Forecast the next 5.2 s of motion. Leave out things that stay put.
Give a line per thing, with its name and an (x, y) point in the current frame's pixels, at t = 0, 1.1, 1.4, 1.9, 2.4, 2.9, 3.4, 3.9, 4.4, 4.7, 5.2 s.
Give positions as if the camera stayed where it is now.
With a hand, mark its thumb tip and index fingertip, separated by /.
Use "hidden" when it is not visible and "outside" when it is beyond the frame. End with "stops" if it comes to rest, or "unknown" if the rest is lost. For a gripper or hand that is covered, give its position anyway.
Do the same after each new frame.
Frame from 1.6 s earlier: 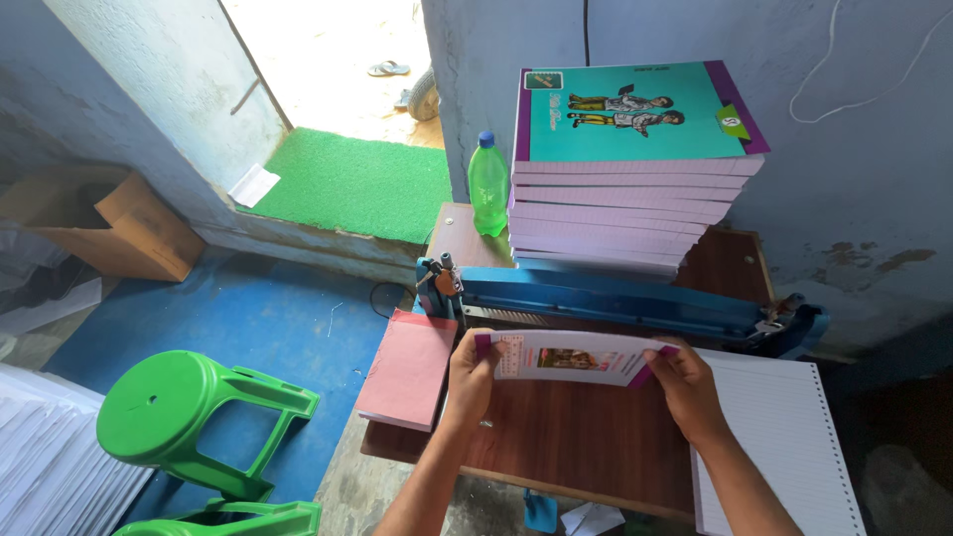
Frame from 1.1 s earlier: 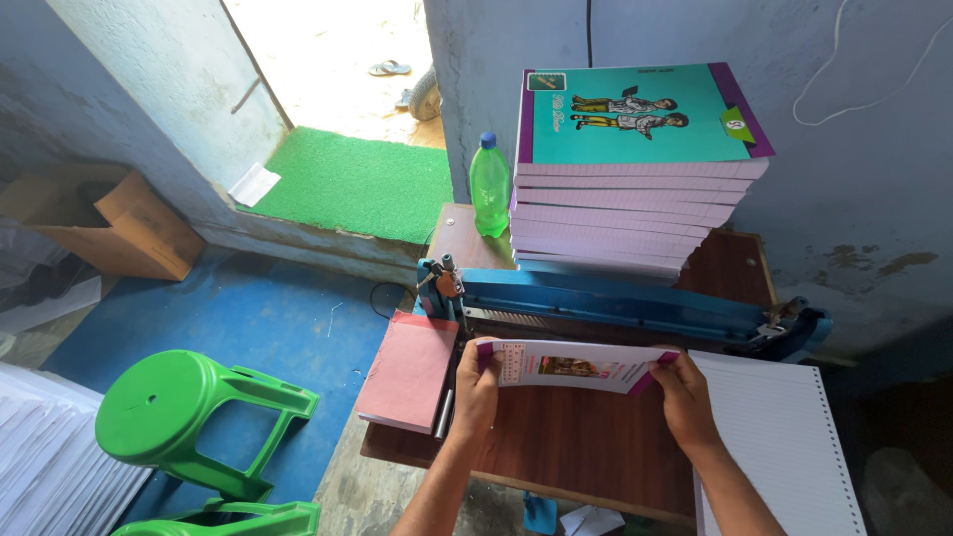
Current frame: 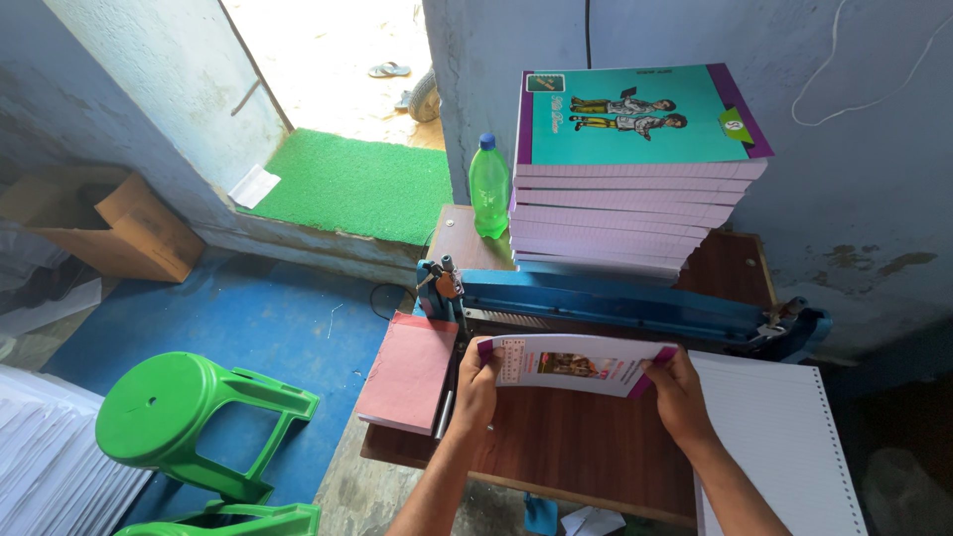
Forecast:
thin bundle of lined sheets with a light blue and purple cover: (573, 365) (576, 364) (569, 393) (558, 384) (544, 378) stops
left hand: (499, 349)/(503, 349) (476, 376)/(501, 355) (488, 428)/(501, 399) (485, 408)/(485, 375) (490, 413)/(496, 409) (505, 406)/(506, 408) (509, 404)/(508, 404) (532, 400)/(506, 402) (527, 398)/(510, 406) (518, 403)/(498, 408) (515, 407)/(516, 406)
right hand: (646, 363)/(642, 348) (676, 371)/(667, 371) (660, 420)/(655, 420) (637, 420)/(633, 419) (616, 410)/(612, 410) (608, 405)/(634, 390) (596, 391)/(622, 368) (594, 397)/(616, 353) (609, 445)/(619, 369) (610, 442)/(619, 368) (604, 421)/(616, 376)

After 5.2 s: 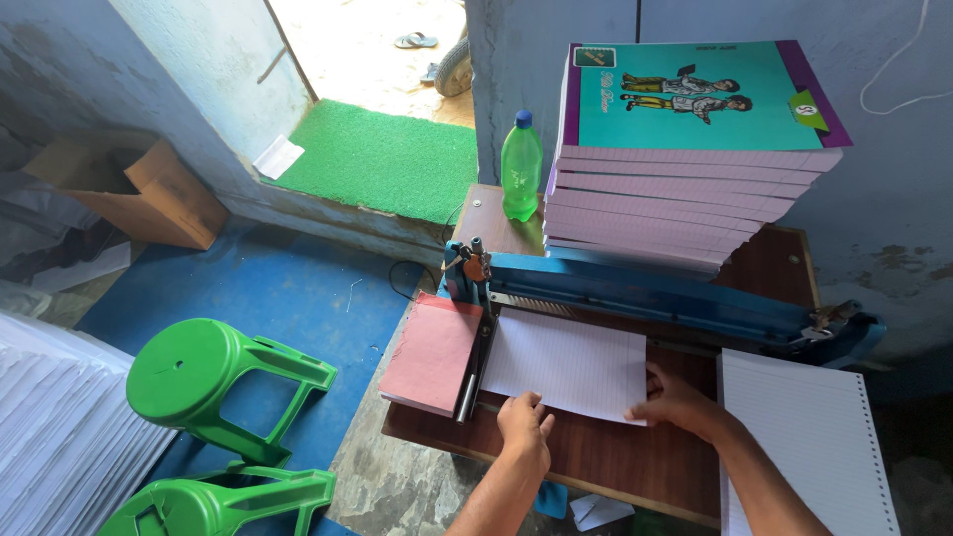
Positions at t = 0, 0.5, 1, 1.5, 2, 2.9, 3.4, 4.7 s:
right hand: (626, 415)/(640, 369) (622, 424)/(640, 363) (636, 435)/(649, 366) (630, 431)/(641, 365) (631, 434)/(641, 363) (624, 387)/(651, 360) (616, 390)/(653, 358) (630, 377)/(657, 360)

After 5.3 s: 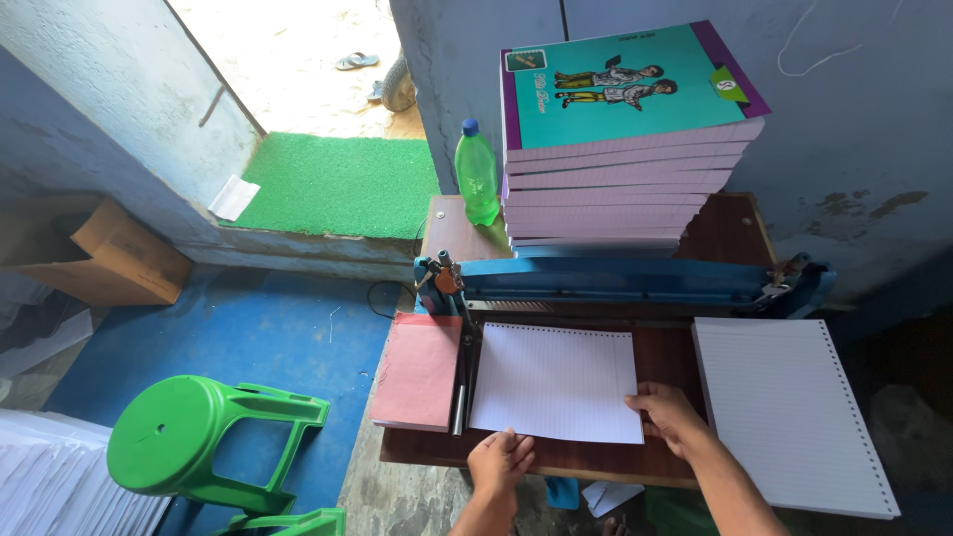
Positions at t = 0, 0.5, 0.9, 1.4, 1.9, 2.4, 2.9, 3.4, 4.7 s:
thin bundle of lined sheets with a light blue and purple cover: (555, 383) (560, 382) (569, 371) (626, 317) (684, 365) (734, 437) (766, 422) (780, 415) (784, 413)
left hand: (508, 428)/(518, 434) (563, 456)/(561, 421) (556, 390)/(566, 382) (570, 320)/(577, 312) (620, 359)/(626, 352) (667, 419)/(654, 409) (702, 404)/(690, 392) (717, 401)/(697, 388) (727, 404)/(717, 394)
right hand: (627, 397)/(626, 400) (632, 395)/(632, 394) (646, 366)/(637, 373) (656, 352)/(647, 327) (728, 393)/(724, 378) (776, 451)/(778, 434) (804, 445)/(819, 423) (814, 447)/(837, 424) (841, 380)/(827, 392)

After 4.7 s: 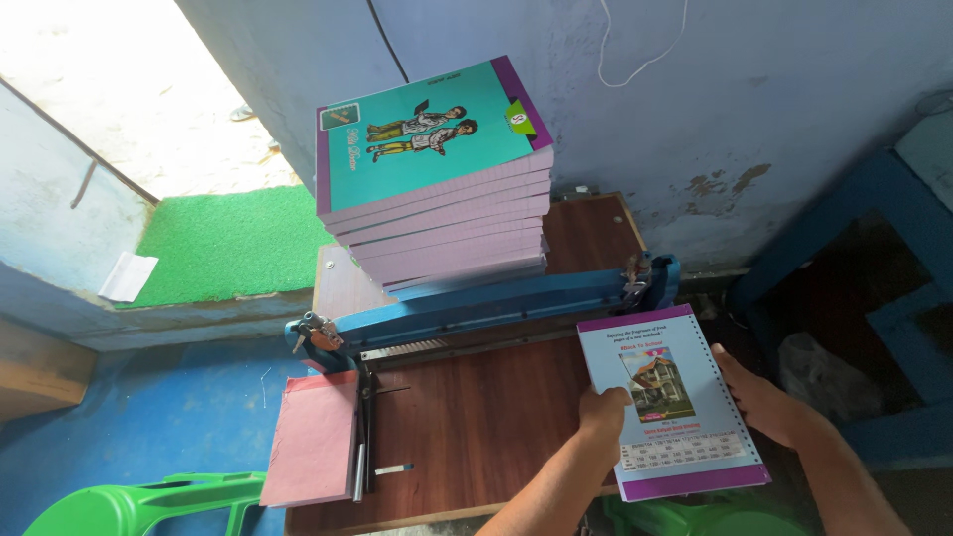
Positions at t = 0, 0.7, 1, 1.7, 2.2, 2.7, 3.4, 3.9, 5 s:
left hand: (627, 398)/(622, 388) (614, 390)/(577, 375) (546, 348)/(550, 340) (416, 199)/(406, 171) (406, 203)/(404, 179) (396, 198)/(390, 193) (382, 163)/(383, 157) (380, 157)/(376, 166) (408, 195)/(399, 191)
right hand: (721, 352)/(719, 362) (707, 347)/(750, 343) (667, 271)/(687, 254) (482, 181)/(470, 152) (485, 180)/(476, 158) (484, 175)/(486, 163) (479, 139)/(469, 129) (479, 150)/(474, 130) (627, 216)/(632, 201)

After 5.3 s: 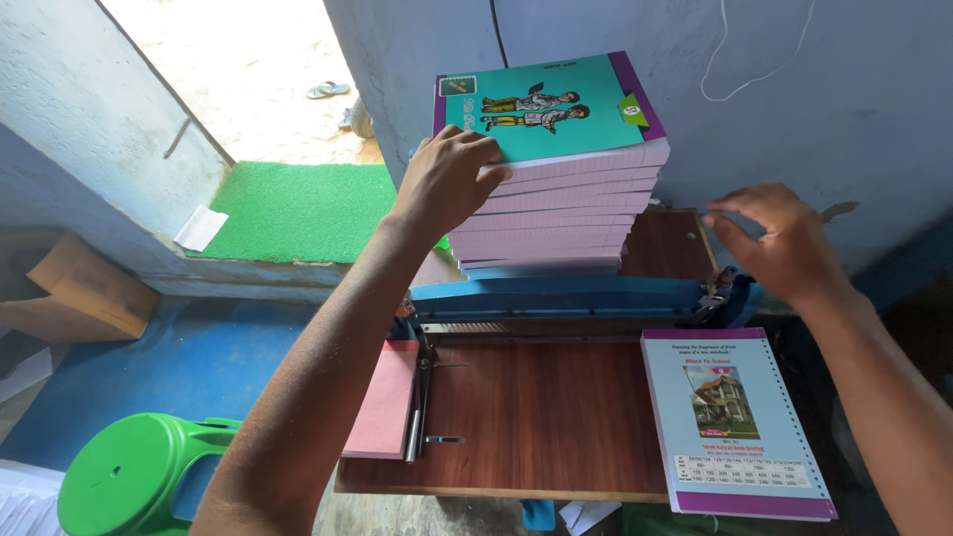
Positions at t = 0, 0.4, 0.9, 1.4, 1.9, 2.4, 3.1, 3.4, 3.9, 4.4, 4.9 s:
left hand: (510, 173)/(499, 167) (515, 175)/(501, 155) (511, 174)/(505, 164) (505, 194)/(500, 157) (476, 181)/(492, 153) (482, 188)/(492, 153) stops
right hand: (711, 224)/(715, 209) (671, 173)/(679, 155) (626, 128)/(634, 97) (629, 176)/(615, 134) (636, 166)/(617, 133) (627, 162)/(628, 135) (643, 98)/(661, 141) (649, 83)/(665, 135) (646, 83)/(669, 127) (643, 84)/(668, 122) (638, 78)/(665, 115)

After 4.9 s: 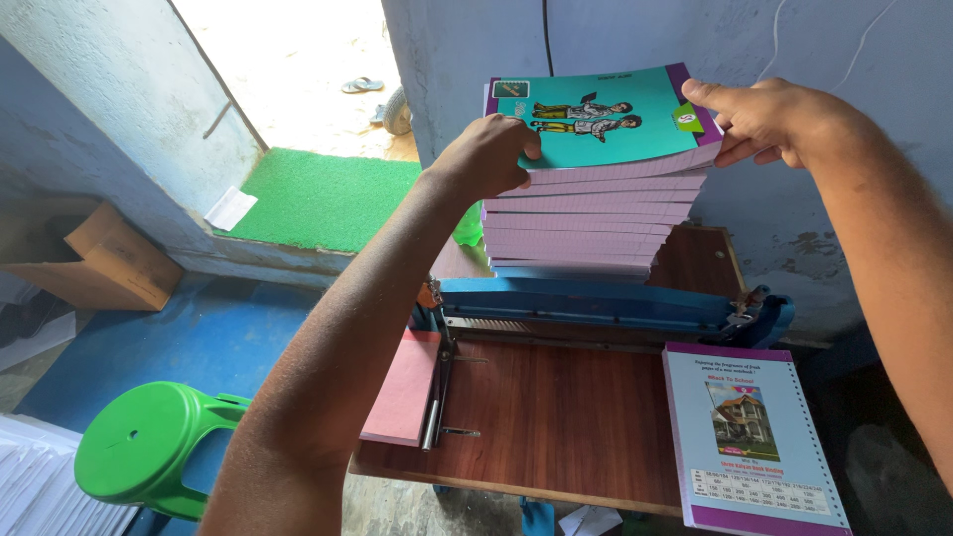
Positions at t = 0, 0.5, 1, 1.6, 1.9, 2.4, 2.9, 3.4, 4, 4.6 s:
thick notebook with a teal and purple cover: (599, 119) (599, 119) (599, 119) (599, 118) (599, 119) (600, 117) (599, 117) (600, 118) (619, 98) (648, 90)
left hand: (526, 184)/(537, 153) (524, 183)/(535, 155) (525, 183)/(537, 155) (526, 183)/(537, 155) (525, 183)/(536, 154) (525, 184)/(536, 154) (528, 183)/(539, 153) (536, 184)/(536, 153) (539, 97)/(527, 116) (579, 119)/(555, 117)
right hand: (688, 92)/(709, 131) (684, 87)/(697, 137) (684, 85)/(692, 131) (688, 79)/(701, 122) (710, 67)/(719, 109) (710, 71)/(704, 123) (674, 99)/(677, 114) (681, 114)/(676, 126) (713, 97)/(718, 120) (742, 97)/(731, 117)

